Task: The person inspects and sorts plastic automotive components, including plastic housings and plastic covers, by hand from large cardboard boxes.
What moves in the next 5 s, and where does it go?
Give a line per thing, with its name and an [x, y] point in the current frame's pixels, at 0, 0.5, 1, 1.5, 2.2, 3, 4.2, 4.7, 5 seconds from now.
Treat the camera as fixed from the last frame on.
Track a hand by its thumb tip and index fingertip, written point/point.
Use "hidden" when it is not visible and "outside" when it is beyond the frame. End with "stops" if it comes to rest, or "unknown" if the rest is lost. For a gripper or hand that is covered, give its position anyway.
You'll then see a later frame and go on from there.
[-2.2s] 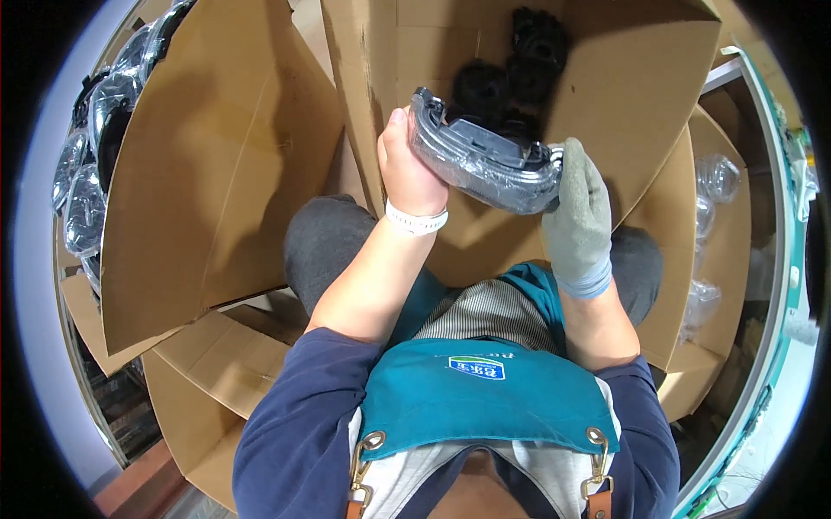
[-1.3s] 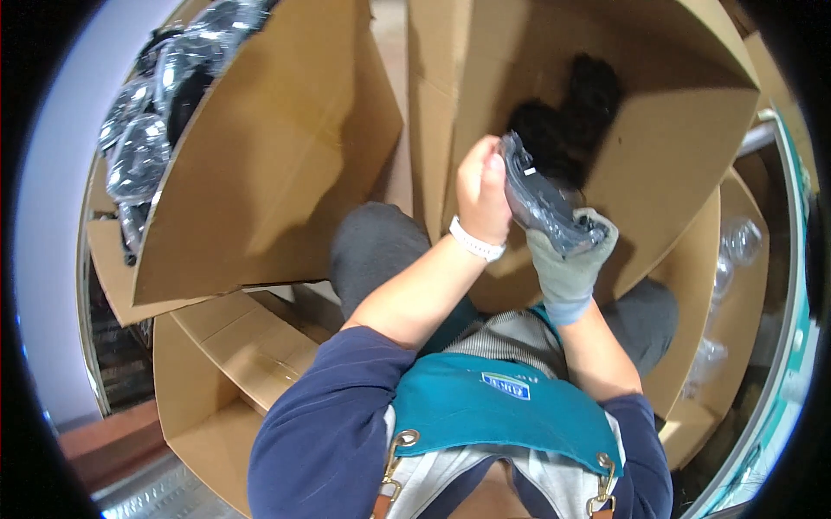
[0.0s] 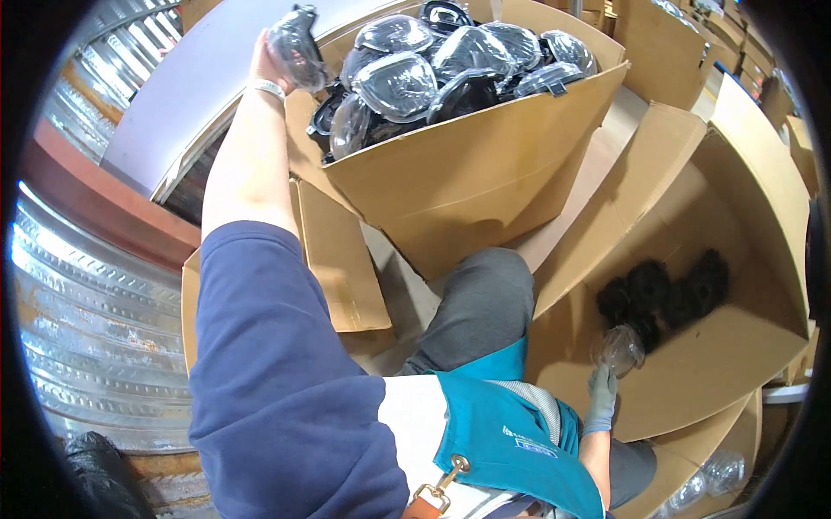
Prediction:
assembled headlight with clear cover: [297, 49] [415, 32] [471, 49] [326, 54] [328, 101] stops
black plastic housing: [648, 283] [648, 283] [648, 283] [648, 283] [648, 283] [648, 283] [643, 290] [670, 337] [660, 360]
clear plastic cover: [619, 349] [619, 349] [619, 349] [619, 349] [619, 349] [619, 355] [684, 378] [662, 353] [671, 364]
left hand: [264, 31]/[285, 26] [387, 1]/outside [499, 58]/[479, 21] [315, 52]/[320, 55] [288, 88]/[290, 101] [629, 321]/[624, 326] [640, 287]/[636, 288] [676, 334]/[670, 331] [658, 371]/[675, 331]
right hand: [605, 367]/[599, 372] [604, 375]/[598, 384] [600, 375]/[593, 384] [601, 375]/[595, 385] [597, 381]/[591, 389] [698, 364]/[698, 358] [697, 386]/[697, 372] [694, 353]/[688, 336] [672, 379]/[679, 350]

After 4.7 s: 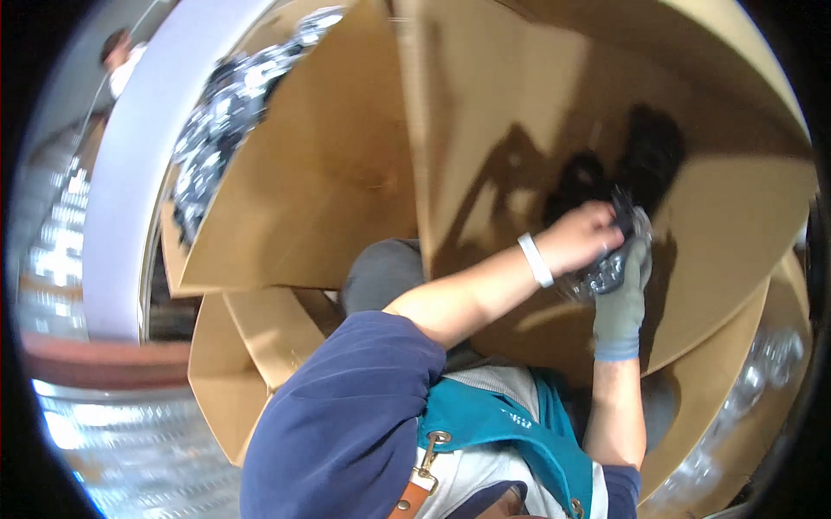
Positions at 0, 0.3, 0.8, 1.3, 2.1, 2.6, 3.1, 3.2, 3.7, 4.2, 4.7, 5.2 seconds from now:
black plastic housing: [613, 240] [584, 292] [528, 305] [526, 314] [514, 303] [516, 271] [498, 267] [498, 265] [485, 303] [483, 307] [470, 328] [459, 285]
clear plastic cover: [608, 266] [605, 289] [570, 335] [543, 325] [525, 312] [509, 284] [485, 281] [484, 281] [466, 317] [464, 321] [452, 340] [444, 297]
left hand: [615, 235]/[608, 234] [574, 315]/[585, 248] [522, 324]/[547, 257] [517, 335]/[543, 274] [490, 299]/[539, 261] [458, 231]/[501, 231] [450, 216]/[483, 217] [440, 210]/[469, 213] [424, 234]/[462, 261] [421, 235]/[462, 265] [404, 261]/[454, 265] [421, 209]/[456, 250]
right hand: [648, 249]/[637, 227] [604, 317]/[614, 264] [560, 356]/[623, 322] [543, 333]/[591, 288] [562, 317]/[563, 279] [478, 319]/[557, 307] [508, 333]/[509, 330] [529, 332]/[529, 312] [517, 346]/[509, 334] [499, 360]/[516, 337] [444, 355]/[480, 356] [471, 339]/[489, 305]

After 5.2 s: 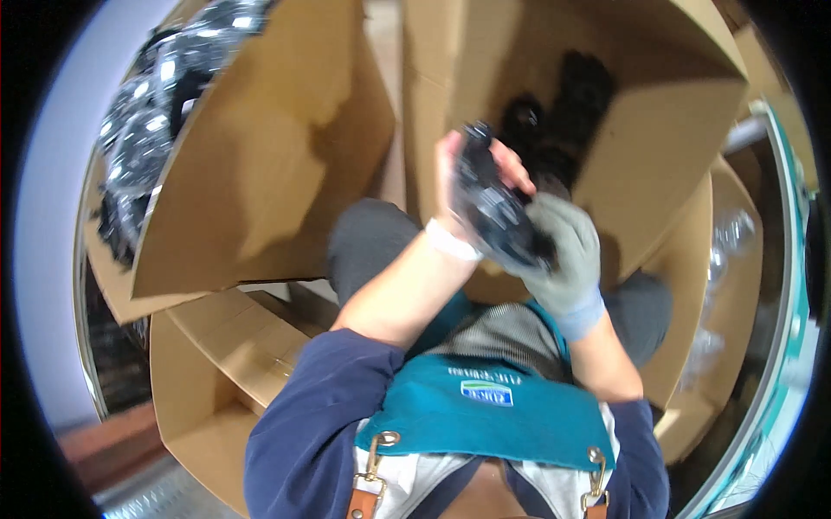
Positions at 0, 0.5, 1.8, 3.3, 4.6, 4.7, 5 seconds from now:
black plastic housing: [497, 204] outside hidden hidden hidden hidden hidden
clear plastic cover: [491, 215] outside hidden hidden hidden hidden hidden
black plastic housing: [522, 118] [522, 118] [522, 118] [536, 126] [571, 168] [569, 168] [550, 147]
clear plastic cover: [566, 204] [566, 204] [566, 204] [604, 154] [631, 136] [628, 136] [617, 134]
left hand: [451, 132]/[499, 164] [548, 155]/[550, 160] [527, 160]/[532, 170] [540, 140]/[531, 126] [604, 149]/[588, 122] [605, 151]/[589, 124] [571, 116]/[582, 119]
right hand: [518, 257]/[546, 208] outside [609, 174]/[617, 173] [583, 166]/[564, 153] [620, 165]/[610, 129] [617, 166]/[607, 130] [616, 153]/[600, 123]

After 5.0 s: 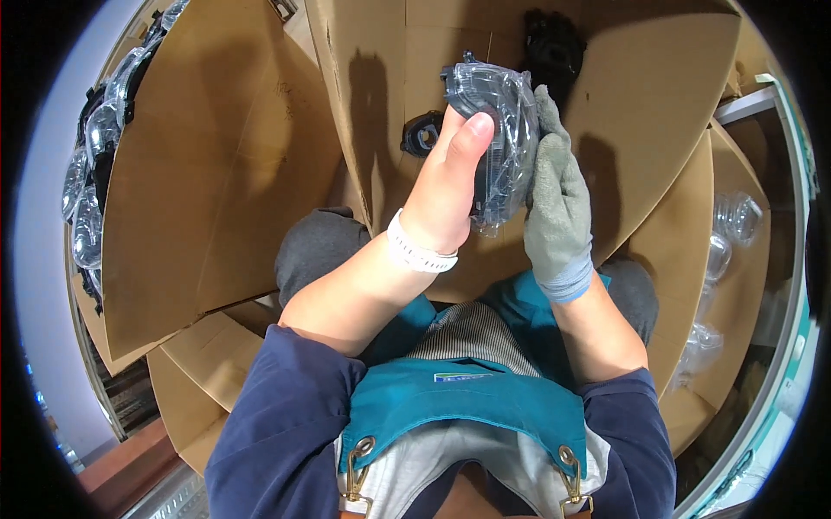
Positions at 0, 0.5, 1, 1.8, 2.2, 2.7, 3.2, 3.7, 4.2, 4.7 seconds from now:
black plastic housing: [480, 136] [518, 109] [465, 126] [493, 158] [493, 181] [226, 35] [107, 61] hidden hidden hidden
clear plastic cover: [504, 145] [523, 129] [456, 144] [491, 186] [484, 208] [196, 57] [90, 64] hidden hidden hidden
clear plastic cover: hidden hidden hidden hidden hidden [502, 182] [502, 182] [502, 182] [502, 182] [504, 160]
left hand: [468, 108]/[509, 99] [428, 125]/[466, 113] [375, 87]/[430, 65] [360, 115]/[430, 114] [382, 135]/[439, 113] [89, 102]/[129, 56] [102, 43]/[79, 79] [525, 143]/[508, 121] [475, 149]/[452, 129] [437, 149]/[403, 151]
right hand: [558, 143]/[539, 99] [513, 183]/[553, 113] [518, 189]/[513, 176] [609, 182]/[565, 171] [479, 241]/[551, 182] [541, 186]/[581, 124] [499, 154]/[500, 126] [519, 136]/[546, 128] [491, 187]/[518, 168] [484, 173]/[526, 162]

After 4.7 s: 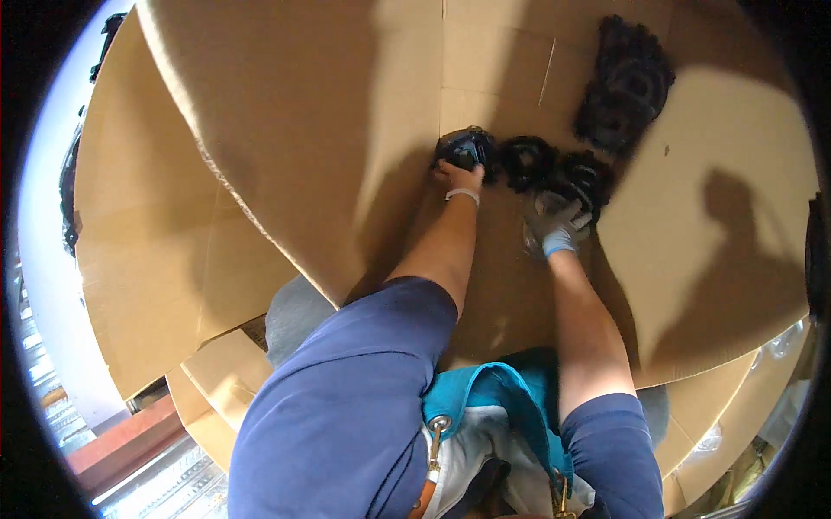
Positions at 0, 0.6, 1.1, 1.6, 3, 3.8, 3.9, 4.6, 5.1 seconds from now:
black plastic housing: [466, 152] [462, 155] [503, 175] outside outside [285, 480] outside outside outside
clear plastic cover: [548, 221] [540, 209] [574, 326] outside outside outside outside hidden outside
left hand: [478, 167]/[439, 163] [474, 161]/[456, 126] [526, 160]/[502, 147] [519, 409]/[491, 275] [336, 412]/[442, 325] [303, 271]/[358, 289] [293, 278]/[340, 309] [274, 309]/[339, 328] [285, 463]/[344, 401]
right hand: [526, 211]/[576, 203] [528, 218]/[574, 191] [635, 182]/[649, 151] [513, 477]/[551, 385] [472, 423]/[530, 342] [393, 455]/[469, 481] [413, 447]/[449, 436] [479, 486]/[457, 450] [422, 457]/[508, 501]

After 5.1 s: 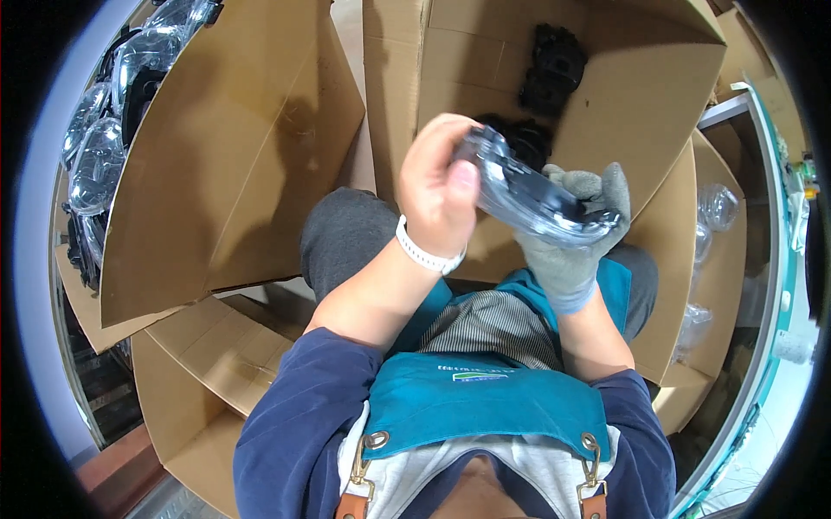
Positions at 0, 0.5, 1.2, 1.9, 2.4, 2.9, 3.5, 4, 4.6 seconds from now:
black plastic housing: [535, 188] [500, 192] hidden [135, 28] [169, 23] hidden hidden hidden hidden
clear plastic cover: [528, 205] [491, 210] hidden [136, 22] [173, 26] hidden hidden hidden hidden
left hand: [466, 164]/[484, 137] [433, 162]/[456, 145] unknown
right hand: [532, 214]/[607, 174] [470, 226]/[525, 196] [549, 79]/[553, 43] [513, 98]/[514, 82] [528, 146]/[526, 139] [562, 156]/[556, 151] [558, 157]/[554, 154] [592, 119]/[593, 115] [483, 165]/[512, 161]

